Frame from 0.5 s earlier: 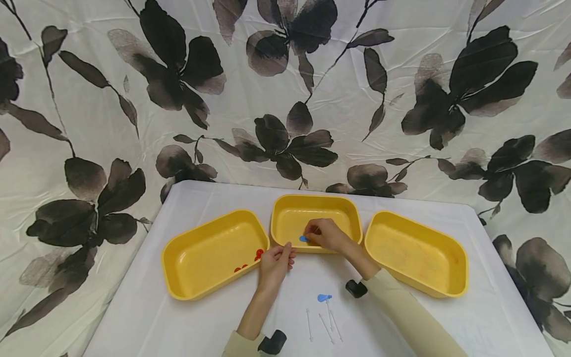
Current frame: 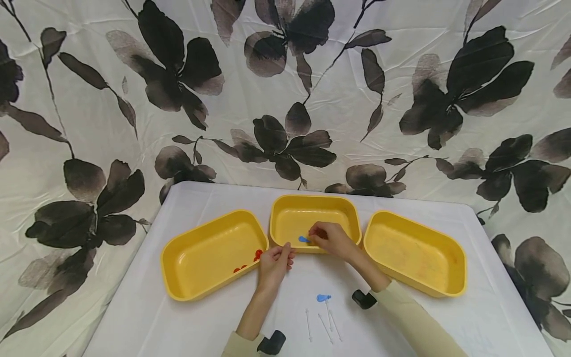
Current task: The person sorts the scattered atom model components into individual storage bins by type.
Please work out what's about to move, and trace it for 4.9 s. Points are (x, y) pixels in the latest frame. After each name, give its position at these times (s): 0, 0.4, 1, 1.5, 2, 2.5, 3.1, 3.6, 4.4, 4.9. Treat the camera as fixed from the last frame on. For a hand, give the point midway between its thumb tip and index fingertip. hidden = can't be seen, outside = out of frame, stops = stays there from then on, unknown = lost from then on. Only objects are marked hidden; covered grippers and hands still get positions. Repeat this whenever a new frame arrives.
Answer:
blue teardrop-shaped model piece: (323, 297) (323, 297) (323, 297) (323, 297) (323, 297) (321, 297) (320, 285) (323, 259) (329, 232) (329, 228)
right hand: (301, 236) (309, 236) (314, 247) (315, 263) (314, 280) (312, 294) (313, 283) (314, 260) (321, 231) (321, 227)

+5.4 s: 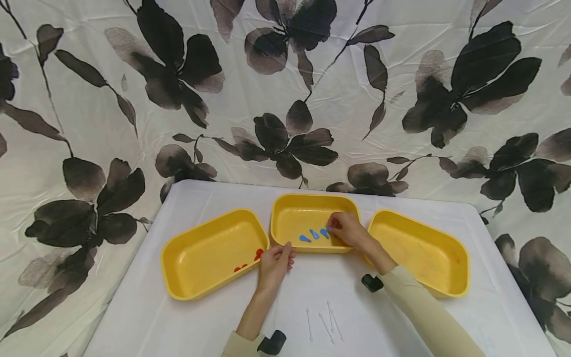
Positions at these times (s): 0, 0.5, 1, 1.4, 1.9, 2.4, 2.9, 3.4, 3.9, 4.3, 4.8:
left hand: (285, 246) (285, 246) (285, 246) (291, 253) (296, 268) (299, 279) (301, 291) (304, 302) (306, 311) stops
right hand: (319, 228) (320, 228) (324, 226) (334, 224) (350, 222) (368, 225) (392, 229) (414, 233) (437, 239) (451, 243) (453, 243)

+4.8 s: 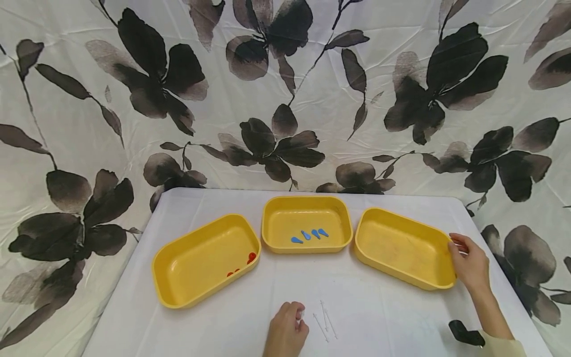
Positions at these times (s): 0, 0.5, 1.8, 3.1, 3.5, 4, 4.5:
left hand: (295, 315) (296, 305) (312, 269) (332, 233) (342, 226) (356, 225) (365, 230)

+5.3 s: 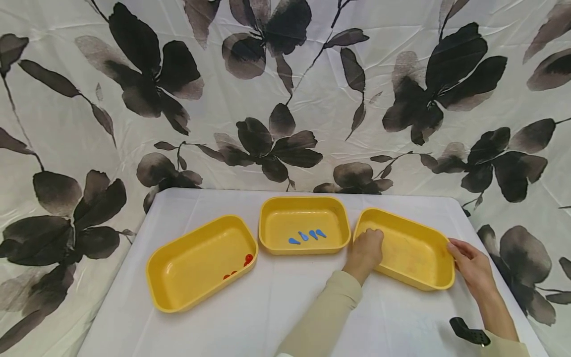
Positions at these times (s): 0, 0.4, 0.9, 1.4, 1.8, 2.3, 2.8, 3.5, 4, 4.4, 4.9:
left hand: (368, 246) (368, 249) (370, 244) (373, 243) (366, 239) (350, 244) (335, 255) (315, 275) (305, 294) (308, 308) (307, 315)

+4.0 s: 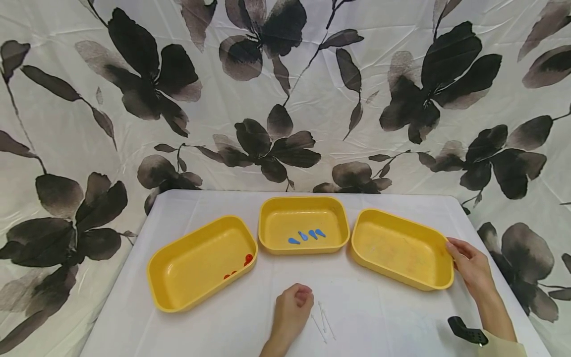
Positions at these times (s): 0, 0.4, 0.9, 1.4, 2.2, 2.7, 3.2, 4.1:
thin white stick: (319, 329) (319, 329) (313, 323) (312, 319) (315, 305) (323, 289) (330, 270) (347, 248)
left hand: (305, 293) (307, 307) (307, 314) (303, 308) (311, 284) (317, 267) (322, 253) (339, 233)

